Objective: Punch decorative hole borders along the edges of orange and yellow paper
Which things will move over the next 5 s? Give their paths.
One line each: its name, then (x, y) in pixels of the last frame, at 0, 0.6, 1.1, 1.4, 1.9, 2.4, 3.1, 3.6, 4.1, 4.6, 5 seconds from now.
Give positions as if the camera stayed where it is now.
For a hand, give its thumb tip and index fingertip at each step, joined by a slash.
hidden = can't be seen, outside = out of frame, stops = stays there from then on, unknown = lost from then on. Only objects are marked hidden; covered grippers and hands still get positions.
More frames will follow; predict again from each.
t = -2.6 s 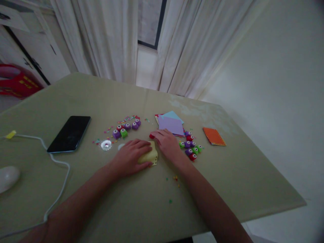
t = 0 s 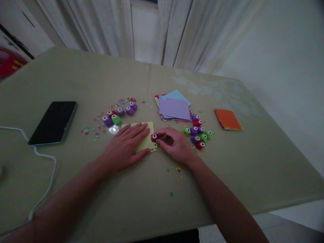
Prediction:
yellow paper sheet: (144, 138) (144, 138) (144, 138) (144, 138) (145, 139) (145, 139) (143, 147) (144, 144) stops
red craft punch: (154, 138) (154, 138) (180, 131) stops
purple craft punch: (130, 111) (130, 111) (130, 111) (130, 111) (130, 111) (130, 111) (155, 120) (160, 134) (160, 136) (159, 138) (158, 140)
left hand: (149, 149)/(151, 130) (149, 150)/(150, 130) (149, 150)/(151, 130) (150, 150)/(151, 129) (150, 149)/(151, 130) (149, 149)/(152, 130) (151, 155)/(153, 137) (150, 152)/(152, 132) (150, 152)/(151, 133) unknown
right hand: (157, 139)/(153, 135) (158, 139)/(154, 135) (162, 131)/(166, 139) (155, 113)/(164, 135) (154, 124)/(160, 135) (158, 129)/(155, 127) (154, 121)/(152, 120) (162, 139)/(159, 134) (161, 141)/(160, 136) (160, 143)/(159, 137) (159, 144)/(156, 138)

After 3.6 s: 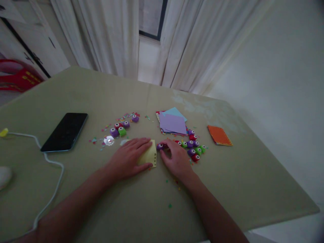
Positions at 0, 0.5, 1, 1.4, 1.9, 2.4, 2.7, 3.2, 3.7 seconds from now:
purple craft punch: (160, 146) (160, 148) (159, 149) (158, 152) (154, 152) stops
right hand: (162, 151)/(159, 146) (161, 152)/(161, 148) (160, 154)/(160, 148) (160, 155)/(157, 150) (156, 155)/(155, 149) (156, 156)/(155, 151) (160, 150)/(158, 146) (161, 153)/(152, 150) (161, 152)/(153, 152)

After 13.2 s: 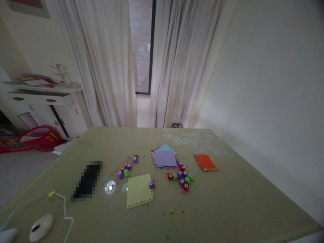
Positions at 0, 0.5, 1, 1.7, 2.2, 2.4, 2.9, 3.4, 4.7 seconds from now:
purple craft punch: (151, 184) (151, 184) (152, 186) (160, 176) (169, 171) stops
green craft punch: (127, 173) (127, 173) (127, 173) (127, 173) (127, 174) (131, 178) (158, 185) (154, 182) (153, 182)

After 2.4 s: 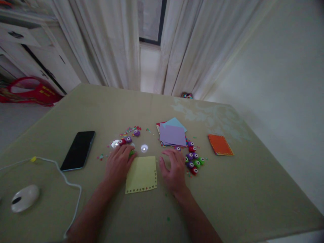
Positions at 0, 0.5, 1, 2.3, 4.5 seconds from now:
green craft punch: (131, 153) (163, 168) (159, 164) (157, 166) (156, 161)
left hand: (135, 152)/(134, 150) (156, 172)/(162, 165) (156, 169)/(157, 159) (155, 171)/(155, 159) (155, 168)/(153, 159)
right hand: (163, 157)/(161, 154) (154, 166)/(151, 163) (156, 166)/(154, 151) (154, 171)/(159, 161) unknown

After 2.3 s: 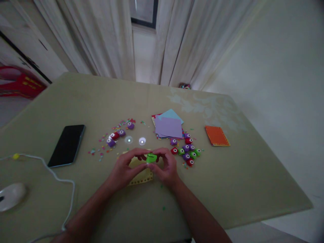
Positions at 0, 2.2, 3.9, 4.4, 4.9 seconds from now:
green craft punch: (151, 159) (151, 154) (151, 155) (150, 156) (147, 152)

